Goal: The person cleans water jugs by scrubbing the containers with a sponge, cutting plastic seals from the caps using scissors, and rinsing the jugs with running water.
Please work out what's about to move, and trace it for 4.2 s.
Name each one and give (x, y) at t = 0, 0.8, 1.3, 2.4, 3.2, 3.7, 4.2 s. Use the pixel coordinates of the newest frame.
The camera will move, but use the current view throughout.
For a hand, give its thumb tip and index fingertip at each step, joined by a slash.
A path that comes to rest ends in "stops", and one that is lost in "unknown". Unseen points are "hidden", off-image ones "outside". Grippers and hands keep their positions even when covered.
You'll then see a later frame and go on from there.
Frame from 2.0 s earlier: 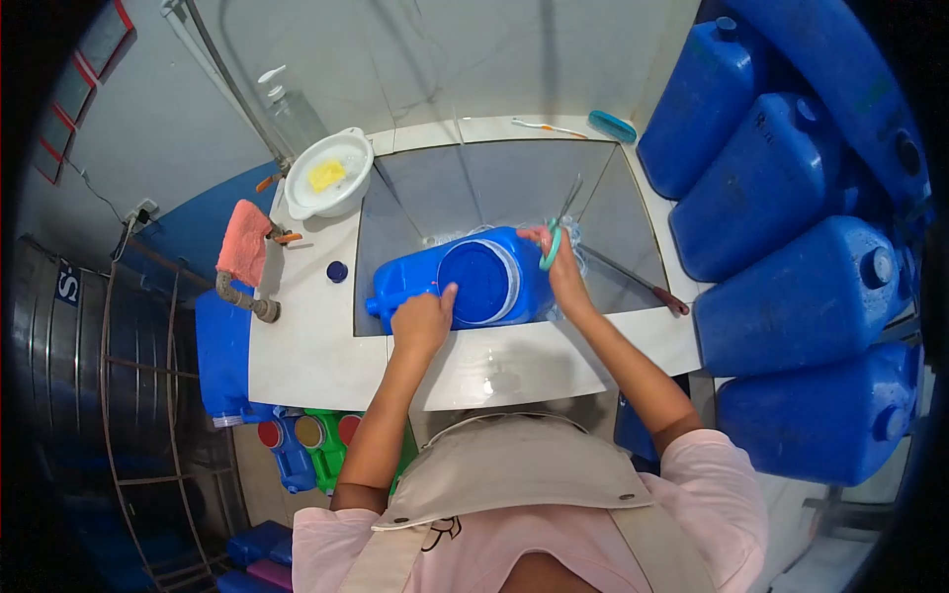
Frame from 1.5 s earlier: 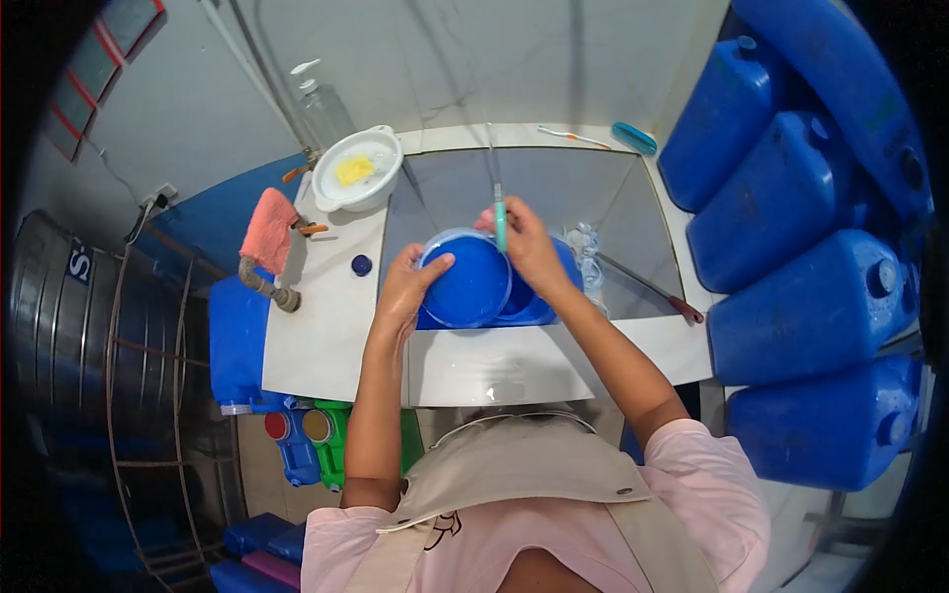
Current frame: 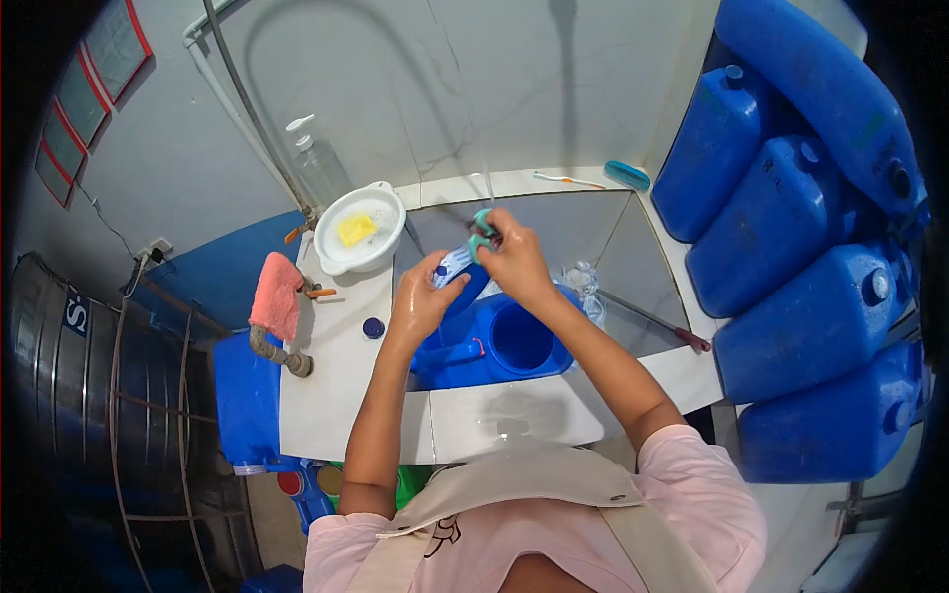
large blue jug cap: (463, 283) (440, 254) (435, 256) (429, 283) (469, 238) (481, 255) (368, 316)
teal-handled scissors: (479, 231) (588, 207) (491, 188) stops
plastic cap seal strip: (452, 265) (525, 240) hidden hidden hidden hidden hidden
yellow sponge: (356, 230) (356, 230) (356, 230) (346, 228) (451, 248) (450, 213) (483, 341)
left hand: (467, 280)/(458, 267) (429, 273)/(415, 252) (421, 254)/(418, 245) (413, 265)/(425, 259) (432, 228)/(461, 223) (443, 224)/(472, 226) (336, 308)/(326, 313)
right hand: (479, 247)/(481, 235) (575, 212)/(575, 212) (499, 189)/(504, 179) (345, 244)/(342, 222) (459, 244)/(455, 225) (454, 223)/(455, 214) (491, 333)/(484, 331)

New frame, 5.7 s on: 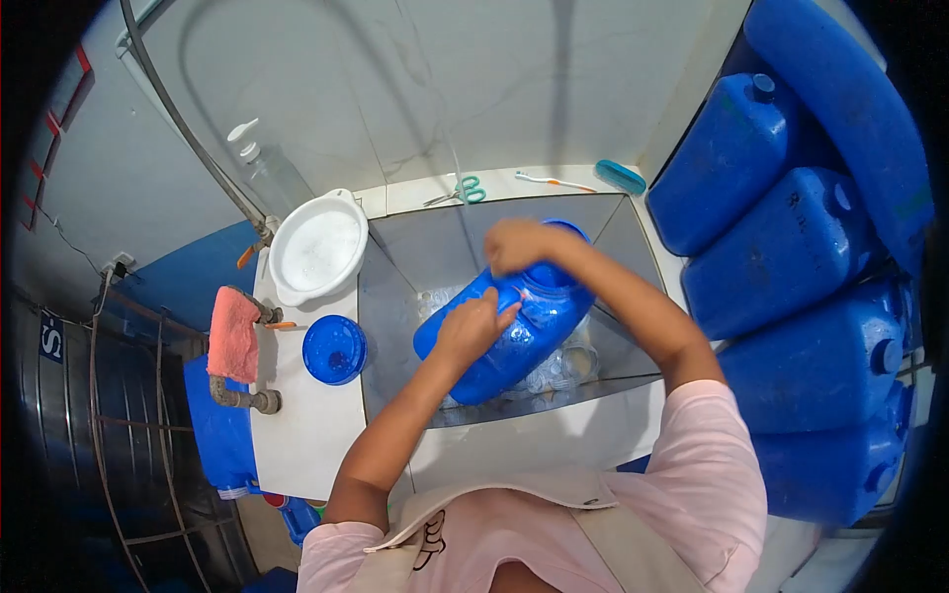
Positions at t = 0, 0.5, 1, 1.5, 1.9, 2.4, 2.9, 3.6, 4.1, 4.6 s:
blue wide-mouth water jug: (507, 319) (478, 318) (461, 323) (464, 327) (465, 326) (467, 328) (498, 327) (521, 300) (508, 321) (492, 325)
yellow sponge: hidden (438, 329) (448, 313) (472, 254) (440, 310) (467, 308) (505, 241) (573, 258) (523, 240) (509, 243)
left hand: (513, 307)/(486, 304) (428, 307)/(415, 321) (397, 305)/(388, 326) (399, 303)/(393, 328) (397, 306)/(395, 328) (404, 310)/(404, 326) (485, 328)/(465, 326) (535, 276)/(513, 220) (500, 293)/(492, 259) (466, 306)/(452, 280)
right hand: (498, 257)/(493, 249) (448, 359)/(437, 337) (459, 316)/(453, 307) (480, 275)/(475, 265) (452, 317)/(448, 299) (468, 323)/(480, 292) (522, 244)/(510, 242) (575, 254)/(563, 251) (531, 236)/(537, 230) (516, 245)/(505, 252)

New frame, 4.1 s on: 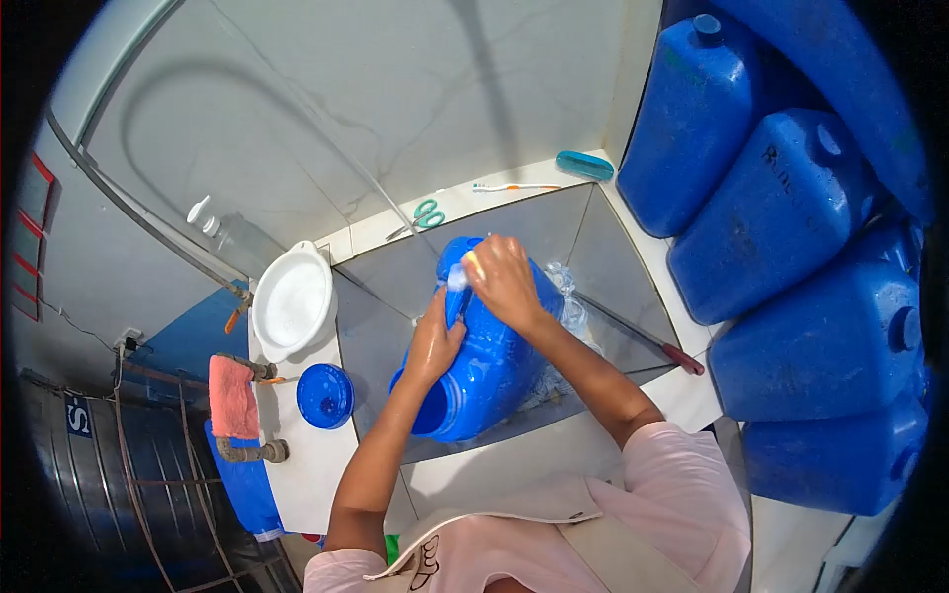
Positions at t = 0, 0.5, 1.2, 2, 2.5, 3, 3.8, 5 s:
blue wide-mouth water jug: (482, 344) (468, 345) (453, 350) (462, 326) (470, 346) (493, 433) (493, 455) (506, 418)
yellow sponge: (472, 264) (476, 261) (529, 319) (454, 272) (469, 268) hidden hidden hidden
left hand: (460, 322)/(447, 288) (430, 340)/(414, 316) (381, 324)/(367, 320) (419, 308)/(404, 320) (451, 345)/(443, 339) (519, 483)/(520, 466) (509, 517)/(510, 510) (522, 482)/(520, 482)
right hand: (479, 259)/(486, 250) (483, 262)/(474, 271) (511, 317)/(520, 318) (454, 294)/(451, 274) (486, 283)/(475, 273) (531, 401)/(523, 392) (540, 377)/(531, 373) (509, 395)/(496, 385)

